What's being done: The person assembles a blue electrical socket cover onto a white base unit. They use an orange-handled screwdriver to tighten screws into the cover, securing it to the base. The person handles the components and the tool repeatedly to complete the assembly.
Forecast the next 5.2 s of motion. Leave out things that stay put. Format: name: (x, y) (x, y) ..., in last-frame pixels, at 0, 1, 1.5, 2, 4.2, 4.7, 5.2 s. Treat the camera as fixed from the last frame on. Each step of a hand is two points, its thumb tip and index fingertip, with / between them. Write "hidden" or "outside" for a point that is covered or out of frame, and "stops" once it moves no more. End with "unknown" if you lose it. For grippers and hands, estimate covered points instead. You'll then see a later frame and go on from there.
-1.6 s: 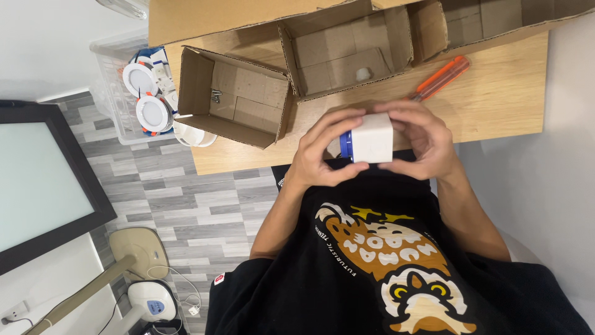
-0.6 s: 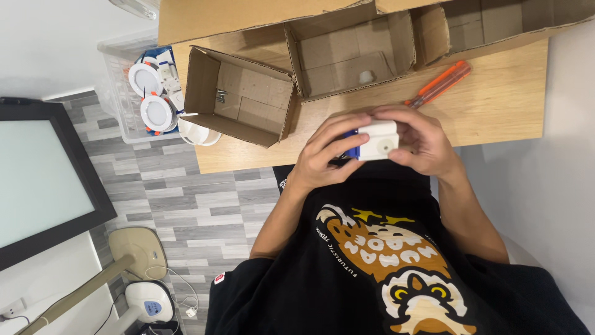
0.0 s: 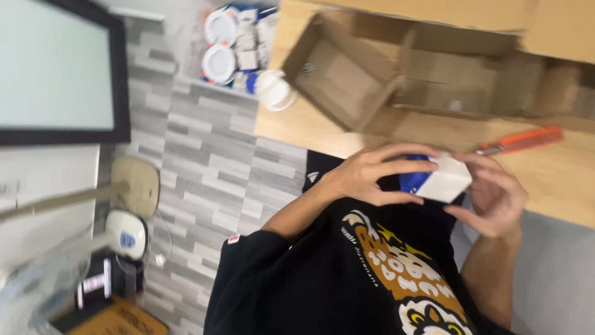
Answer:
assembled white socket with blue cover: (437, 178) (244, 44) (256, 61) stops
blue socket cover: hidden hidden hidden hidden (411, 260) (406, 232) (402, 198)
left hand: (421, 202)/(433, 168) (255, 51)/(230, 33) unknown
right hand: (448, 209)/(478, 171) (563, 180)/(563, 160) (542, 185)/(568, 167) (545, 182)/(556, 170) unknown

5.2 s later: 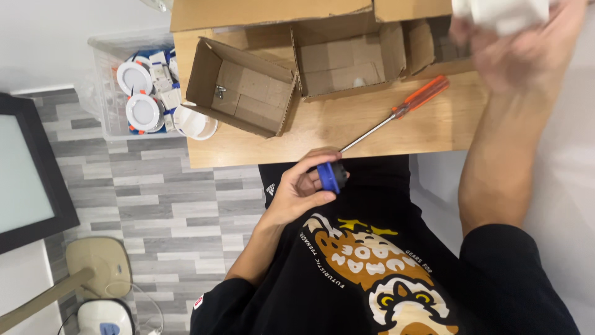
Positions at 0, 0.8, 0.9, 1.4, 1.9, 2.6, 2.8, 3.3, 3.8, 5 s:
blue socket cover: (332, 177) (294, 170) (291, 171) (310, 169) (339, 129) (340, 128) (342, 126) (340, 125) (340, 122) (338, 129)
white socket base: (503, 13) (323, 142) (315, 141) (325, 135) (335, 138) (343, 129) (344, 126) (343, 125) (344, 124) (342, 129)
small whitish cable plug: (359, 82) (359, 82) (359, 82) (359, 82) (359, 82) (359, 82) (359, 82) (359, 82) (359, 82) (353, 71)
left hand: (333, 199)/(335, 160) (307, 189)/(287, 148) (301, 188)/(283, 152) (326, 183)/(303, 150) (358, 130)/(334, 113) (359, 125)/(336, 111) (360, 126)/(340, 105) (359, 127)/(343, 112) (353, 120)/(338, 99) (351, 151)/(343, 133)
right hand: outside (325, 165)/(322, 120) (320, 162)/(313, 119) (331, 154)/(321, 111) (346, 136)/(338, 105) (353, 132)/(344, 97) (351, 131)/(344, 95) (346, 131)/(343, 95) (366, 146)/(376, 101) (356, 76)/(347, 68)

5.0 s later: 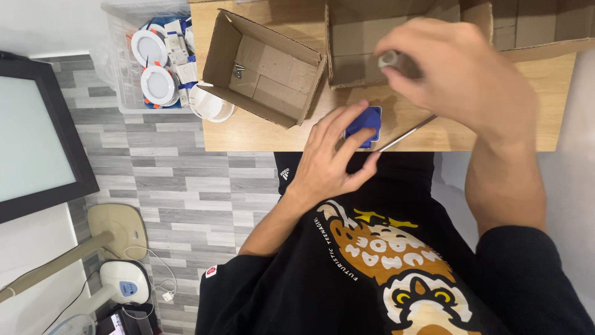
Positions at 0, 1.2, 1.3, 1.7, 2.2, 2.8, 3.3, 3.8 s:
blue socket cover: (364, 126) (362, 136) (365, 138) (367, 148) (378, 181) (366, 138) (363, 130) (366, 128)
white socket base: (368, 125) (367, 129) (369, 130) (372, 135) (378, 154) (368, 128) (364, 123) (365, 123)
small whitish cable plug: (389, 61) (391, 144) (389, 145) (394, 148) hidden hidden hidden hidden
orange-handled screwdriver: (430, 119) (430, 119) (430, 119) (430, 119) (430, 119) (452, 109) stops
left hand: (377, 151)/(370, 131) (376, 154)/(364, 133) (379, 155)/(367, 135) (380, 162)/(367, 145) (383, 183)/(385, 195) (375, 155)/(363, 136) (376, 147)/(357, 127) (373, 145)/(360, 124)
right hand: (393, 66)/(382, 56) (389, 149)/(395, 137) (386, 149)/(390, 140) (387, 152)/(394, 143) (409, 140)/(403, 174) (497, 101)/(469, 89) unknown

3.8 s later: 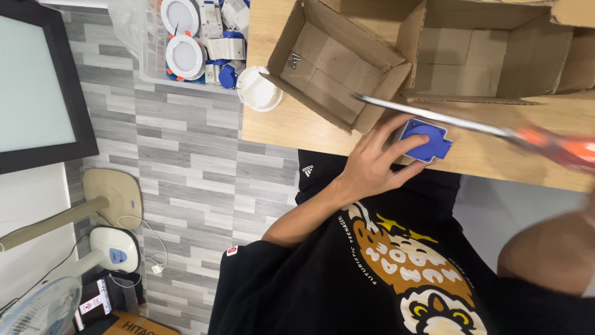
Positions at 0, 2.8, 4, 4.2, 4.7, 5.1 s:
blue socket cover: (426, 141) (444, 142) (440, 154) stops
white socket base: (426, 136) (447, 137) (437, 156) stops
orange-handled screwdriver: (527, 138) outside outside outside (563, 198) outside
small metal screw: hidden (424, 161) (470, 165) (463, 162) (453, 158) hidden
left hand: (429, 161)/(425, 137) (446, 179)/(444, 154) (434, 174)/(443, 151) stops
right hand: (587, 166)/(528, 133) outside/(582, 167) (555, 194)/(581, 152) (511, 174)/outside outside/(538, 149) (500, 212)/(592, 165)

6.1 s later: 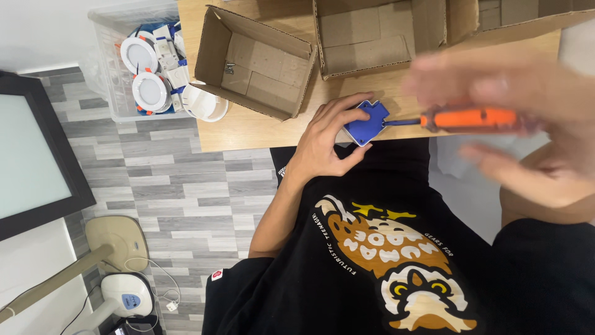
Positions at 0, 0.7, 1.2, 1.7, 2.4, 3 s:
orange-handled screwdriver: (429, 120) (426, 123) (425, 121) (429, 137) (425, 122) (422, 126)
right hand: (487, 144)/(429, 87) (422, 152)/(486, 84) (425, 130)/(479, 83) (437, 118)/(444, 145) (467, 138)/(454, 95) (398, 152)/(463, 98)

